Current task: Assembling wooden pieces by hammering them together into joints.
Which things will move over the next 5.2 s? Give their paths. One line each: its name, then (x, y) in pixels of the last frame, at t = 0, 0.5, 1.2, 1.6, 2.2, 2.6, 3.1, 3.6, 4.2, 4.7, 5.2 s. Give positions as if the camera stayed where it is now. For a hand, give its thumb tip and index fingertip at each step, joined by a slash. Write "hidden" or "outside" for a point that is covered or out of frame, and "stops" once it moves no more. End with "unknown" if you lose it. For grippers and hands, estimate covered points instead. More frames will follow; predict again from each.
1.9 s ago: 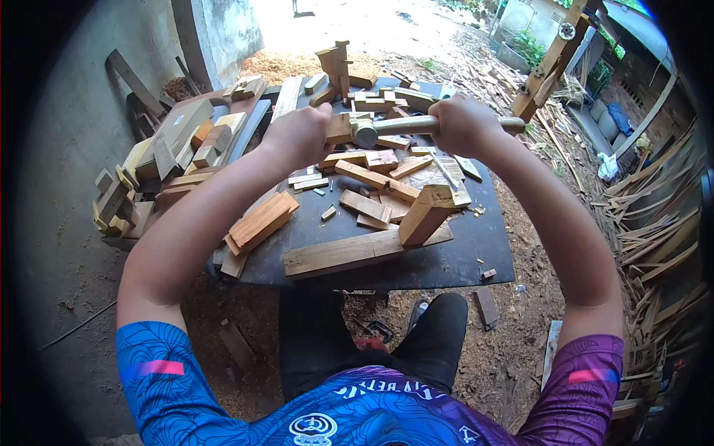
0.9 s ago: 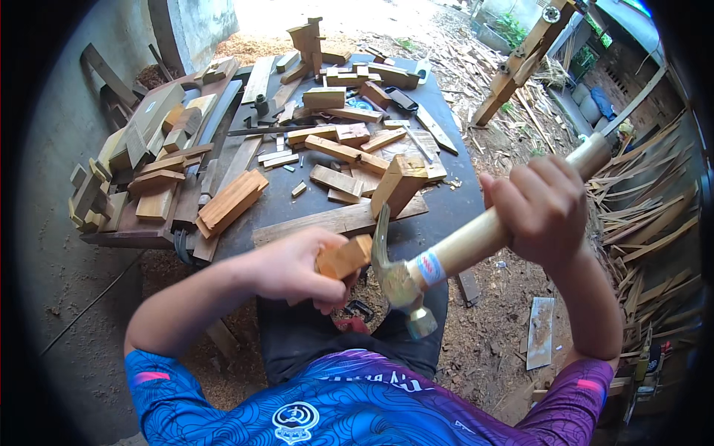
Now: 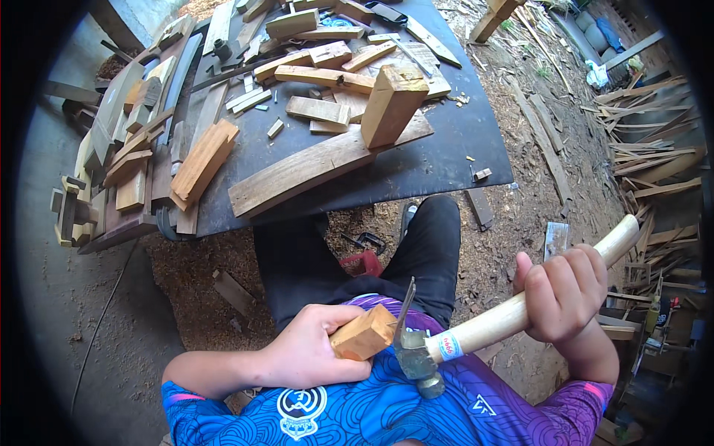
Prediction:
claw hammer with wooden handle: (504, 319) (437, 98) (342, 54) (343, 48) (351, 33) (353, 27) (442, 6) (509, 135) (483, 129) (490, 140) (490, 140)
notched orange-brown wood block: (363, 333) (270, 181) (255, 134) (252, 123) (221, 71) (227, 64) (249, 82) (351, 189) (460, 297) (317, 207) (256, 196)
left hand: (367, 370)/(384, 341) (298, 215)/(309, 193) (267, 126)/(280, 127) (267, 106)/(273, 112) (255, 73)/(244, 63) (267, 66)/(257, 58) (257, 97)/(245, 81) (337, 194)/(354, 133) (453, 301)/(485, 253) (308, 221)/(305, 186) (258, 214)/(248, 182)
right hand: (526, 253)/(545, 281) (460, 13)/(473, 22) (364, 31)/(363, 29) (366, 41)/(370, 41) (368, 68)/(388, 59) (367, 67)/(390, 58) (454, 45)/(464, 57) (508, 161)/(515, 159) (485, 154)/(499, 139) (450, 150)/(463, 103) (403, 158)/(395, 127)

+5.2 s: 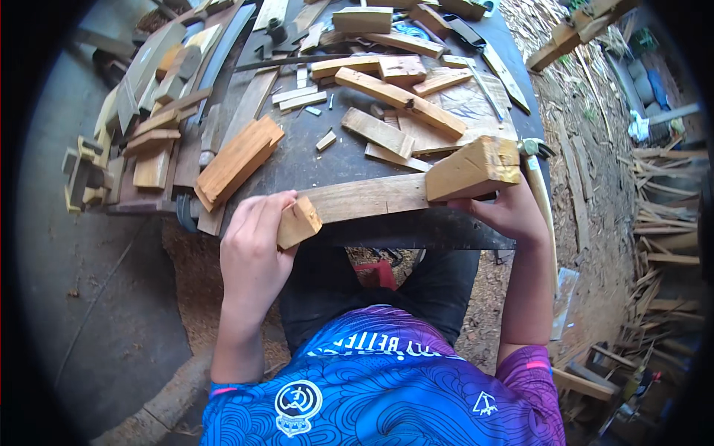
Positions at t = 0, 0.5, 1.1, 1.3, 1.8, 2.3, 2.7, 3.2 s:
notched orange-brown wood block: (297, 222) (279, 204) (327, 252) (361, 248) (365, 172) (350, 175) (367, 172) (365, 170)
left hand: (292, 231)/(288, 199) (305, 226)/(274, 187) (333, 231)/(328, 198) (336, 212)/(351, 197) (382, 201)/(346, 141) (365, 208)/(347, 168) (362, 211)/(355, 170) unknown
right hand: (456, 209)/(455, 172) (465, 210)/(469, 166) (461, 258)/(475, 226) (393, 301)/(403, 246) (382, 250)/(388, 231) (417, 249)/(417, 243) stops

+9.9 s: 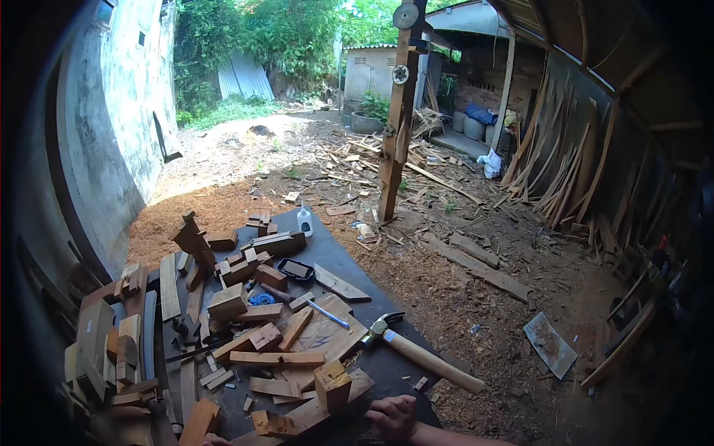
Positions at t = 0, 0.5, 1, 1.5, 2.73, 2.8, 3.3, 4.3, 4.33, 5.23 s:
left hand: (201, 440)/(226, 445) (194, 420)/(216, 426) (182, 405)/(205, 416) (185, 424)/(190, 422) outside outside outside (227, 341)/(234, 328) (227, 340)/(235, 329) (219, 329)/(222, 322)
right hand: (371, 419)/(369, 413) (362, 413)/(361, 408) (384, 436)/(379, 418) outside/(428, 427) (401, 419)/(415, 395) (396, 417)/(412, 395) (391, 406)/(406, 387) (407, 408)/(415, 385) (407, 407)/(418, 385) (403, 403)/(411, 383)

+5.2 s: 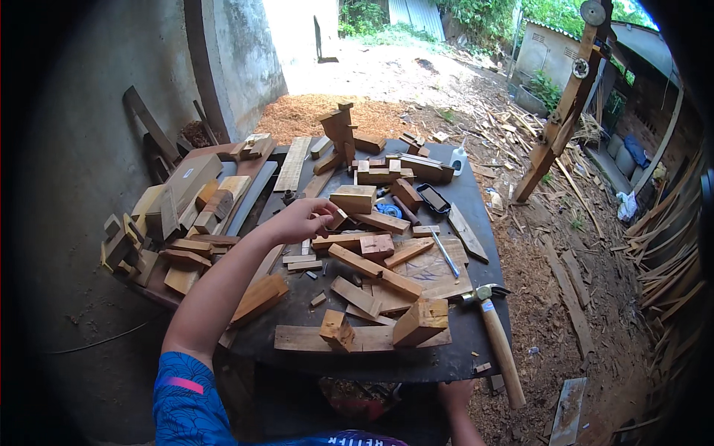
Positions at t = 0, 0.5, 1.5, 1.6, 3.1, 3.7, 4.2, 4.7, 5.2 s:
small flat grey-brown wood piece: (433, 198) (433, 198) (433, 198) (433, 198) (433, 198) (433, 198) (429, 204) (442, 181) (394, 234)
left hand: (330, 220)/(336, 214) (314, 225)/(310, 217) (313, 221)/(316, 213) (317, 223)/(320, 215) (311, 224)/(310, 219) (400, 203)/(412, 197) (422, 205)/(435, 200) (426, 186)/(445, 171) (367, 248)/(370, 205)
right hand: (440, 377)/(459, 363) (441, 377)/(465, 361) (439, 374)/(457, 362) (438, 376)/(458, 360) (434, 376)/(456, 365) (427, 378)/(446, 366) (427, 382)/(444, 370) (431, 377)/(448, 366) (437, 375)/(466, 369)

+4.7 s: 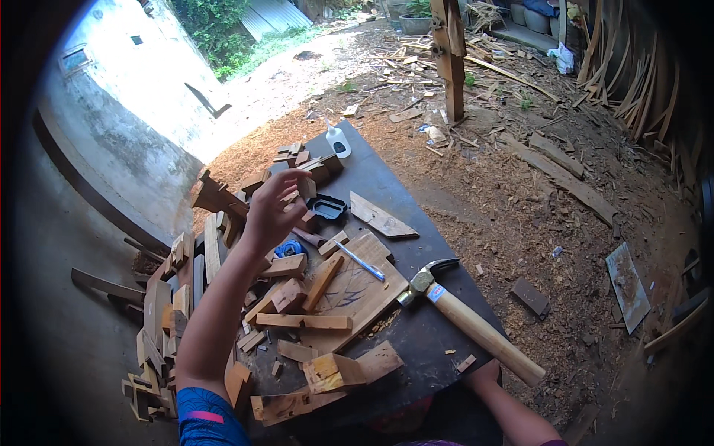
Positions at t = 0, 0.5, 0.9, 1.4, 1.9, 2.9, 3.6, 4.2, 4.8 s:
notched orange-brown wood block: (279, 407) (279, 407) (279, 407) (279, 407) (279, 407) (279, 407) (279, 407) (248, 407) (290, 439)
small flat grey-brown wood piece: (307, 190) (237, 317) (231, 406) (302, 429) (364, 444) (360, 440) (343, 419) (339, 403) (324, 415)
left hand: (298, 205)/(305, 177) (225, 343)/(211, 299) (224, 436)/(207, 397) (277, 433)/(268, 424) outside/(363, 442) outside/(359, 438) (326, 430)/(297, 412) (300, 417)/(289, 395) (340, 437)/(320, 412)
right hand: (450, 360)/(464, 336) (456, 353)/(484, 330) (465, 366)/(475, 348) outside outside/(377, 439) outside/(380, 442) (364, 430)/(352, 416) (356, 419)/(355, 410) (340, 436)/(333, 421)

